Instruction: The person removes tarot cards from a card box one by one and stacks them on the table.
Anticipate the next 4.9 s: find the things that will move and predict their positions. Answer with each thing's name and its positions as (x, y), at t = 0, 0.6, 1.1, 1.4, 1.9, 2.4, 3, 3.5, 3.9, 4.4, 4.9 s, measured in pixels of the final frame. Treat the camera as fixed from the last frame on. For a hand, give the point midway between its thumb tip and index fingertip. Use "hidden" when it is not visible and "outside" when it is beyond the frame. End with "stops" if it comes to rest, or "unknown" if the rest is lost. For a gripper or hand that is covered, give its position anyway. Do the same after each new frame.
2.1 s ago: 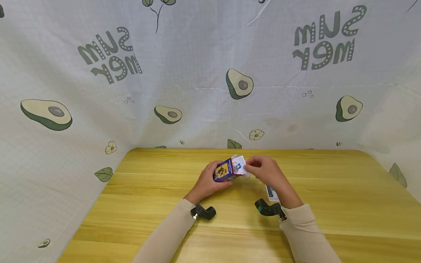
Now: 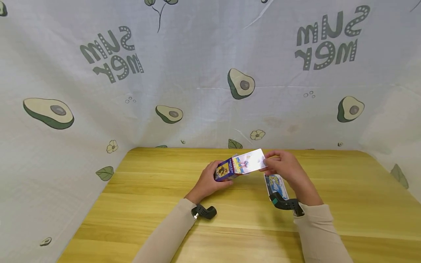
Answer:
tarot card with a standing figure in blue: (249, 162) (255, 161) (261, 162) (266, 163) (272, 166) (276, 171) (278, 176) (279, 178) (279, 180) (278, 183) (277, 185)
right hand: (273, 160) (280, 159) (284, 159) (288, 160) (293, 161) (293, 162) (293, 164) (292, 166) (291, 169) (291, 173) (290, 175)

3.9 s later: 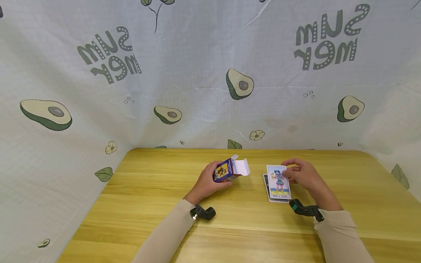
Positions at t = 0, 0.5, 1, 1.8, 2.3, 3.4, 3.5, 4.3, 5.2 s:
tarot card with a standing figure in blue: (278, 181) (277, 185) (276, 187) stops
right hand: (290, 170) (290, 173) (290, 176) (289, 177) (288, 178) (288, 179) (288, 179) (288, 177) (277, 164)

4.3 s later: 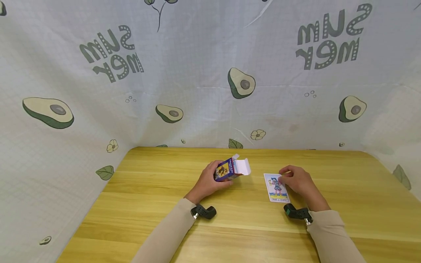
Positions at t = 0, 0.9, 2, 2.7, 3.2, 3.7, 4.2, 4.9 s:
right hand: (289, 177) (278, 163) (258, 159) (250, 165) (247, 168) (248, 170) (248, 171) (251, 168)

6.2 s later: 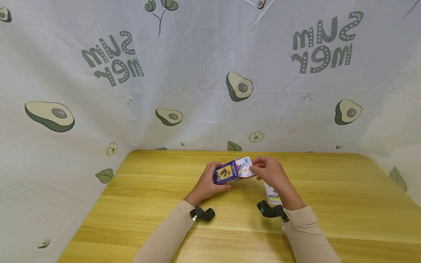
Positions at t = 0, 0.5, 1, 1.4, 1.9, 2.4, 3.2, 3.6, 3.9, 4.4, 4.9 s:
tarot card with a knight on horseback: (243, 167) (247, 166) (251, 164) (254, 161) (261, 158) (266, 158) (273, 162) (276, 165) (278, 169) (278, 175) (277, 175)
right hand: (260, 167) (266, 163) (272, 161) (277, 158) (285, 156) (291, 156) (294, 158) (294, 159) (293, 161) (293, 163) (290, 163)

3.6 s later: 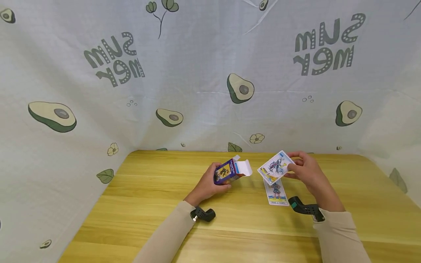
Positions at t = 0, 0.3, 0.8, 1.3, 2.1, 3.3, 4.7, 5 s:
tarot card with a knight on horseback: (276, 167) (278, 171) (278, 177) (277, 177) (278, 184) (276, 187) stops
right hand: (295, 162) (294, 163) (293, 165) (291, 165) (291, 173) (290, 177) (288, 180) (287, 181)

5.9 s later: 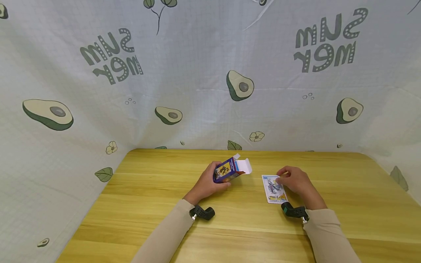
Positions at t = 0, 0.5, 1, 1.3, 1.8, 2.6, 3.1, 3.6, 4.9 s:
right hand: (287, 180) (288, 180) (287, 177) (283, 172) (272, 166) (262, 164) (255, 168) (252, 171) (251, 174)

